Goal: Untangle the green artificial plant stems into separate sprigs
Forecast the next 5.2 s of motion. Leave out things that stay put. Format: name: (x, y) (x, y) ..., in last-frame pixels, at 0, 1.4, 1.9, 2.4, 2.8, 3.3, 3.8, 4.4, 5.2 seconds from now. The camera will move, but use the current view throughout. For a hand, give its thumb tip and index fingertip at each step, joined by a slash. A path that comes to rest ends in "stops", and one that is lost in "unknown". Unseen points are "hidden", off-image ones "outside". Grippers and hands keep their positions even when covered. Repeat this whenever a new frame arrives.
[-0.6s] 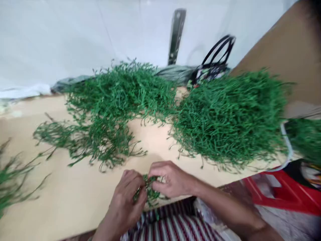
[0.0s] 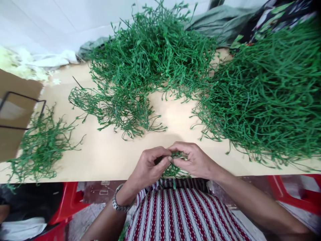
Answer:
tangled bunch of green plastic stems: (174, 167) hidden hidden (161, 145) (161, 149) (157, 156) (152, 144) (158, 150) (167, 154)
right hand: (173, 159)/(164, 157) (213, 134)/(211, 140) (272, 58)/(288, 34) unknown

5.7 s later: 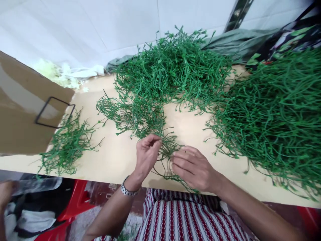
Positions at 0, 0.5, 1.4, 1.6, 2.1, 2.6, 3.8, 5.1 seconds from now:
tangled bunch of green plastic stems: (170, 157) (176, 159) (181, 167) (180, 165) (183, 167) (181, 167) (174, 171) (183, 170)
left hand: (160, 142)/(162, 146) (159, 142)/(162, 145) (166, 146)/(170, 147) (165, 147)/(168, 149) (170, 150)/(175, 151) (169, 150)/(176, 144) (165, 150)/(169, 155) (172, 154)/(174, 159)
right hand: (179, 167)/(172, 167) (201, 155)/(191, 153) (180, 146)/(180, 149) (182, 144)/(179, 143) (181, 147)/(181, 144) (184, 146)/(183, 150) (181, 158)/(173, 153) (189, 146)/(182, 139)

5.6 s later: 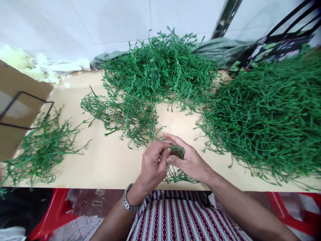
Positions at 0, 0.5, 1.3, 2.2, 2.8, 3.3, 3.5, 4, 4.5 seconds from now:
tangled bunch of green plastic stems: (177, 173) (177, 175) (184, 171) (192, 174) (199, 159) (195, 158) (185, 151) (182, 153) (177, 157)
green plastic sprig: (177, 151) (176, 153) (177, 148) (180, 140) (181, 114) (194, 93) (187, 110) (181, 134) (188, 137)
left hand: (169, 149)/(174, 150) (168, 151)/(173, 151) (175, 150)/(178, 153) (182, 147)/(185, 146) (189, 127)/(180, 139) (188, 129)/(177, 143) (166, 117)/(159, 128) (179, 138)/(178, 141) (170, 135)/(167, 138)
right hand: (165, 159)/(163, 135) (168, 159)/(158, 147) (176, 146)/(169, 142) (177, 130)/(174, 129) (180, 106)/(178, 103) (193, 85)/(187, 79) (194, 106)/(187, 103) (186, 130)/(180, 125) (178, 141)/(176, 142)

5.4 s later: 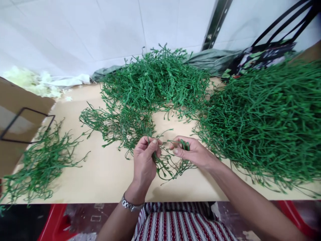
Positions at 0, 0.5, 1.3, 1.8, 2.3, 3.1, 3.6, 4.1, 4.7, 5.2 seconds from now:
tangled bunch of green plastic stems: (170, 163) (175, 166) (176, 161) (172, 165) (175, 164) (168, 163) (171, 168) (171, 171) (182, 177) (184, 175)
green plastic sprig: hidden hidden hidden hidden hidden hidden (173, 154) (173, 155) (175, 148) (169, 134)
left hand: (157, 140)/(152, 143) (173, 147)/(173, 148) (160, 143)/(159, 137) (160, 144)/(164, 140) (159, 144)/(161, 145) (163, 156)/(161, 154) (162, 158)/(162, 158) (163, 157)/(162, 163) (170, 158)/(168, 165) (170, 149)/(164, 156)
right hand: (169, 151)/(170, 150) (171, 140)/(167, 143) (250, 83)/(258, 66) (166, 152)/(166, 154) (171, 149)/(174, 155) (168, 154)/(163, 141) (165, 158)/(161, 155) (166, 160)/(166, 160) (169, 146)/(165, 142) (169, 125)/(166, 120)

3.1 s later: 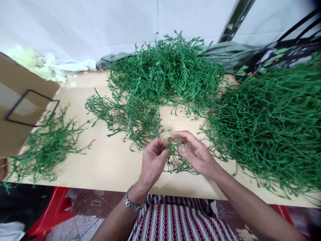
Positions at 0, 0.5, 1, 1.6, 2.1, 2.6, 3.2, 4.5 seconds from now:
tangled bunch of green plastic stems: (177, 158) (179, 163) (178, 166) (190, 173) (193, 171) (182, 168) (185, 170) (167, 142)
green plastic sprig: hidden (181, 150) (181, 151) (182, 144) (177, 129) (205, 111) (186, 147) (212, 150)
left hand: (171, 150)/(169, 148) (169, 152)/(169, 152) (171, 152)/(169, 158) (178, 153)/(175, 160) (179, 144)/(172, 151) (173, 140)/(164, 149) (172, 137)/(167, 140) (150, 124)/(143, 130)
right hand: (178, 148)/(172, 135) (173, 153)/(169, 150) (174, 155)/(173, 155) (176, 141)/(171, 136) (178, 120)/(174, 115) (193, 112)/(193, 115) (173, 148)/(166, 143) (194, 145)/(188, 143)

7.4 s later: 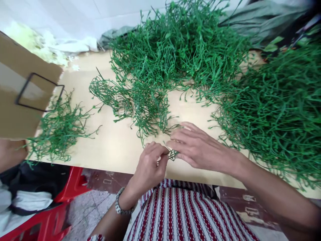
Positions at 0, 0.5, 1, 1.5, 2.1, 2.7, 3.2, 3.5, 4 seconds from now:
tangled bunch of green plastic stems: (171, 152) (168, 144) (169, 143) (174, 152) (176, 158) stops
green plastic sprig: hidden hidden hidden hidden hidden (178, 148) (211, 144) (178, 138) hidden
left hand: (165, 155)/(169, 158) (161, 149)/(161, 148) (162, 148)/(161, 152) (167, 151)/(169, 151) (171, 150)/(173, 155) (174, 153)/(176, 160) unknown
right hand: (178, 154)/(170, 149) (178, 153)/(172, 154) (179, 148)/(172, 142) (179, 149)/(172, 136) (174, 157)/(160, 142) (181, 149)/(172, 145) (210, 146)/(206, 155) (179, 135)/(175, 142) (172, 153)/(164, 151)

